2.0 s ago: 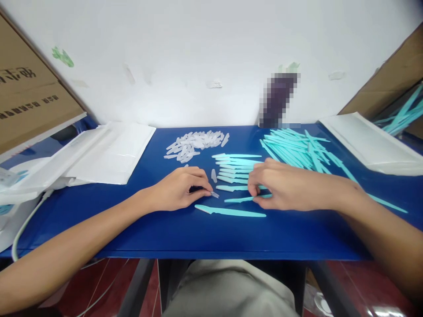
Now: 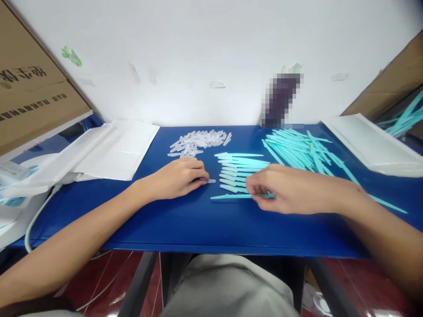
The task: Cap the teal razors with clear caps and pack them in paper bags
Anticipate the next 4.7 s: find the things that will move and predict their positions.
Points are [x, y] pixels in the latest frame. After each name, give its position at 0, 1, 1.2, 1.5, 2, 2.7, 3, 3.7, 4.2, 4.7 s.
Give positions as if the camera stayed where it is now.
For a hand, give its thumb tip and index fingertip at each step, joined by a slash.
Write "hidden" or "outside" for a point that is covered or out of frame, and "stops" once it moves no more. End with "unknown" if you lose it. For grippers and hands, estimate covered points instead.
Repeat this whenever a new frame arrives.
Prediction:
clear razor cap: [210, 180] [210, 194] [218, 194] [230, 194] hidden hidden hidden hidden hidden hidden
bunch of capped teal razors: [243, 169] [243, 169] [243, 169] [246, 177] [243, 169] [241, 176] [260, 146] [261, 156] [223, 167] [220, 170]
white paper bag: [115, 150] [115, 150] [115, 150] [115, 150] [115, 150] [115, 150] [115, 150] [115, 150] [116, 153] [86, 108]
left hand: [205, 181]/[208, 182] [212, 194]/[211, 200] [219, 195]/[219, 197] [210, 180]/[217, 169] [202, 171]/[205, 170] [201, 169]/[201, 171] [187, 153]/[192, 150] [296, 150]/[303, 152] [148, 149]/[128, 127] [88, 101]/[126, 102]
right hand: [259, 199]/[262, 204] [249, 199]/[250, 206] [247, 197]/[253, 205] [248, 197]/[234, 167] [240, 188]/[230, 152] [243, 183]/[237, 176] [230, 150]/[245, 152] unknown

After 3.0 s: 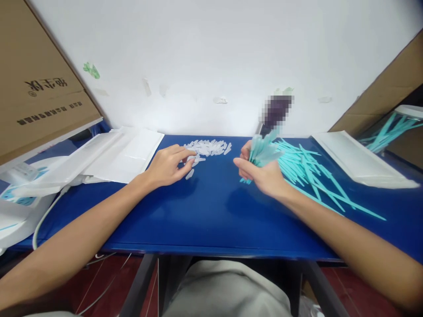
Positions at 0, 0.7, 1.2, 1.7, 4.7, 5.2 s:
bunch of capped teal razors: [259, 157] [259, 165] [226, 174] [224, 176] hidden hidden
white paper bag: [123, 155] [123, 155] [127, 157] [117, 120] hidden [358, 156]
left hand: [193, 160]/[196, 158] [288, 161]/[294, 163] [155, 155]/[137, 134] [114, 113]/[142, 114] [160, 138]/[160, 142] [163, 143]/[161, 145]

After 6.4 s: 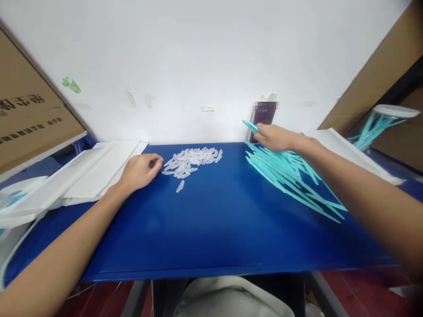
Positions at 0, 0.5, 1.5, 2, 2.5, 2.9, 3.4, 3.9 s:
handful of teal razors: [263, 135] [221, 187] [234, 201] [225, 204] [224, 204] [225, 205] [227, 208] [228, 208]
left hand: [162, 162]/[164, 164] [185, 173]/[188, 164] [213, 212]/[223, 199] [205, 212]/[214, 186] [204, 201]/[212, 184] [203, 197]/[212, 181] [202, 195]/[211, 181] [204, 197]/[204, 193]
right hand: [253, 135]/[255, 140] [213, 191]/[210, 183] [228, 184]/[219, 183] [221, 218]/[207, 182] [219, 213]/[209, 180] [221, 203]/[208, 179] [221, 198]/[210, 179] [222, 192]/[218, 187]

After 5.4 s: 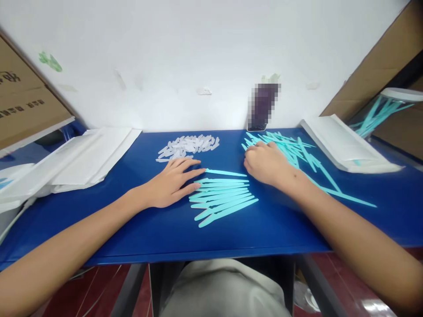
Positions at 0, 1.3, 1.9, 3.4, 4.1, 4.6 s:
handful of teal razors: [221, 197] [220, 196] [221, 198] [221, 199] [218, 177] [215, 175]
clear razor cap: hidden hidden hidden hidden [174, 174] [186, 178]
left hand: [198, 186]/[206, 172] [200, 192]/[209, 171] [201, 191]/[210, 172] [198, 187]/[208, 167] [177, 171]/[171, 171] [183, 178]/[184, 178]
right hand: [246, 158]/[250, 165] [217, 210]/[208, 168] [214, 197]/[209, 171] [214, 185]/[207, 171] [215, 194]/[208, 164] [216, 195]/[225, 194]

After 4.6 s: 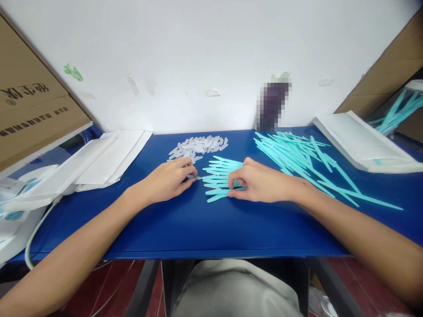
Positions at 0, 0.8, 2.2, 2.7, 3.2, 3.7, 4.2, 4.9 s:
teal razor: [234, 191] [231, 160] [233, 203] [238, 207] stops
clear razor cap: [197, 178] [189, 156] [208, 206] [210, 214] stops
teal razor: hidden hidden [230, 194] [236, 195] [235, 166] [236, 165] [234, 167] [232, 174]
clear razor cap: hidden hidden [184, 161] [199, 175] [192, 166] [198, 162] [203, 168] [212, 172]
left hand: [194, 178]/[195, 178] [190, 147]/[185, 152] [185, 162]/[186, 161] [197, 175]/[200, 175] [191, 172]/[196, 165] [194, 165]/[197, 163] [202, 171]/[201, 169] [212, 175]/[212, 174]
right hand: [227, 195]/[236, 194] [231, 162]/[232, 164] [227, 198]/[231, 199] [238, 197]/[242, 198] [231, 168]/[224, 167] [232, 167]/[223, 163] [230, 173]/[229, 161] [224, 172]/[224, 175]

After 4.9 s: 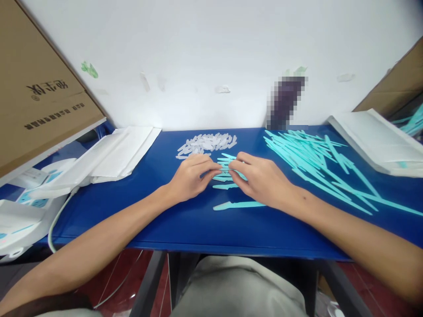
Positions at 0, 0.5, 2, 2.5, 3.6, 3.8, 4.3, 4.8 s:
teal razor: [241, 172] [240, 195] stops
clear razor cap: [220, 169] [216, 205] stops
teal razor: hidden hidden [244, 165] [245, 161] [246, 166] [244, 167] [241, 168] [243, 186]
clear razor cap: hidden hidden [210, 167] [212, 164] [213, 167] [213, 166] [217, 167] [224, 191]
left hand: [220, 171]/[220, 171] [198, 163]/[205, 155] [207, 166]/[204, 169] [207, 167]/[203, 169] [209, 167]/[206, 168] [210, 168]/[207, 169] [215, 169]/[212, 171] [188, 151]/[186, 157]
right hand: [233, 169]/[232, 173] [236, 187]/[234, 188] [239, 167]/[240, 173] [241, 164]/[236, 166] [244, 164]/[242, 169] [243, 165]/[241, 170] [235, 170]/[228, 170] [233, 179]/[237, 183]

